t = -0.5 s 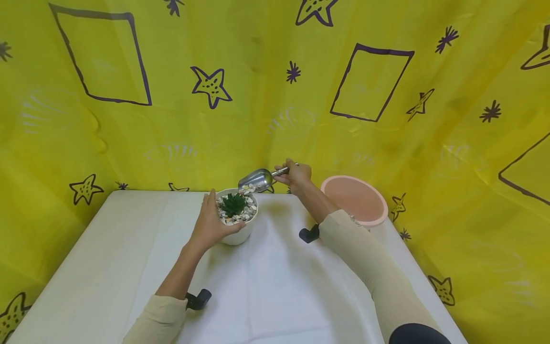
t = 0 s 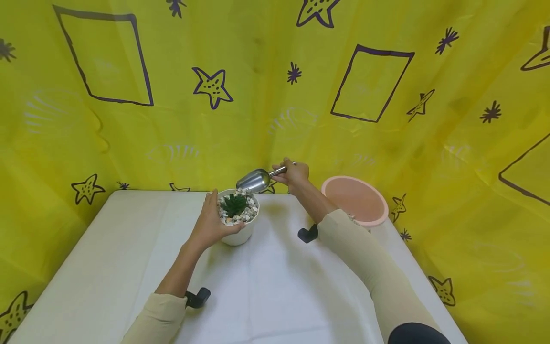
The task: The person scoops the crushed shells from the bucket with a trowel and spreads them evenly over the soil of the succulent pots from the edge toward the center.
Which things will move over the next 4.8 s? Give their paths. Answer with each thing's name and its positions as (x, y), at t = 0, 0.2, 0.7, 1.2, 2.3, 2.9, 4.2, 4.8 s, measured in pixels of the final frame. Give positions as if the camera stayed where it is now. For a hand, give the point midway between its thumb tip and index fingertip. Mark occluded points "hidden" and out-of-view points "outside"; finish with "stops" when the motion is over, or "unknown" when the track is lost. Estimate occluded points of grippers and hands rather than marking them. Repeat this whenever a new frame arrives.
metal scoop trowel: (260, 180) (259, 179) (257, 178) (260, 178) (273, 149) (354, 152) (354, 204) hidden
right hand: (287, 161) (286, 161) (284, 159) (288, 159) (311, 131) (391, 124) (362, 180) unknown

